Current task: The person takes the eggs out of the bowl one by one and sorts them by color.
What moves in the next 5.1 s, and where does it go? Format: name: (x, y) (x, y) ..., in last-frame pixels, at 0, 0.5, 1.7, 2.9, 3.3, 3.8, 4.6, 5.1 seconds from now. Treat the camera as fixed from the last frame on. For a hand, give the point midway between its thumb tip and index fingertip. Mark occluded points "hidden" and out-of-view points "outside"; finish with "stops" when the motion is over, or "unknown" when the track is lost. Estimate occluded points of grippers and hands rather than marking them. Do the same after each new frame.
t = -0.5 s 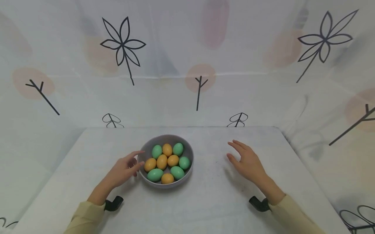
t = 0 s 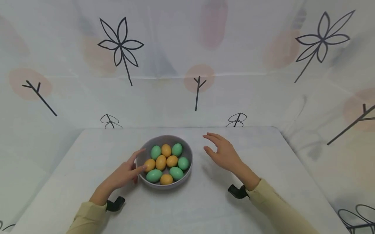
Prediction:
yellow egg: (149, 165) (149, 165) (149, 165) (149, 166) (147, 165) (149, 158) (174, 143) (198, 141)
right hand: (209, 143) (182, 140) (150, 161) (151, 166) (150, 166) (153, 159) (177, 143) (200, 138)

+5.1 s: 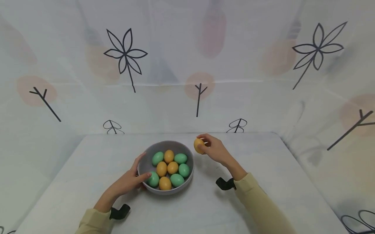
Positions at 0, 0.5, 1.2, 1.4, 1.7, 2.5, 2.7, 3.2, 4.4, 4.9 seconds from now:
yellow egg: (199, 146) (203, 152) (200, 158) stops
right hand: (202, 143) (207, 153) (205, 159) (205, 160) (205, 160) (206, 157) (208, 152) (191, 144) (163, 167) (164, 173)

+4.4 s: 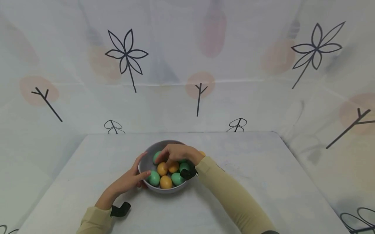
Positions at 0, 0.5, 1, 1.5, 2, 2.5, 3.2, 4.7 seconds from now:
yellow egg: (162, 169) (162, 169) (160, 165) (164, 155) (182, 145) (207, 141) (216, 152) (212, 157)
right hand: (164, 166) (165, 172) (163, 167) (166, 158) (185, 146) (210, 139) (218, 152) (216, 158)

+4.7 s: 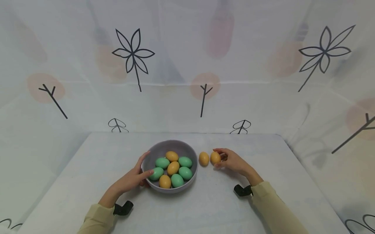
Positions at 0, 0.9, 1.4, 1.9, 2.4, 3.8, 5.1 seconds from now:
yellow egg: (172, 156) (172, 156) (172, 156) (172, 156) (171, 158) (192, 143) (229, 153)
right hand: (219, 159) (211, 146) (179, 144) (173, 155) (174, 159) (195, 142) (233, 153)

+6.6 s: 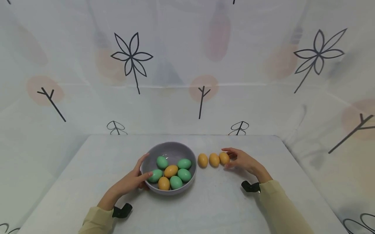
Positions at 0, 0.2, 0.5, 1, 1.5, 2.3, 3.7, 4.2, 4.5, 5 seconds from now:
yellow egg: (171, 171) (171, 171) (171, 171) (171, 171) (171, 171) (171, 171) (168, 172) (167, 170) (165, 164) (172, 153)
right hand: (229, 159) (230, 158) (232, 152) (216, 144) (184, 146) (172, 149) (172, 172) (170, 171) (169, 165) (176, 153)

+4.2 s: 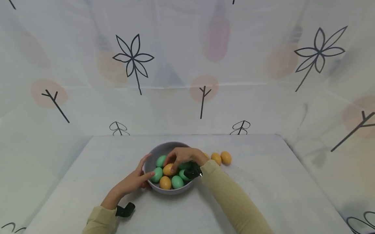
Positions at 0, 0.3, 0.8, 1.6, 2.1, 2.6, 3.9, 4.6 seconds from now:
yellow egg: (169, 170) (167, 163) (173, 153) (210, 147) (228, 149) (236, 151) (237, 158) (236, 158)
right hand: (173, 170) (171, 164) (178, 153) (214, 145) (232, 150) (240, 152) (242, 158) (242, 158)

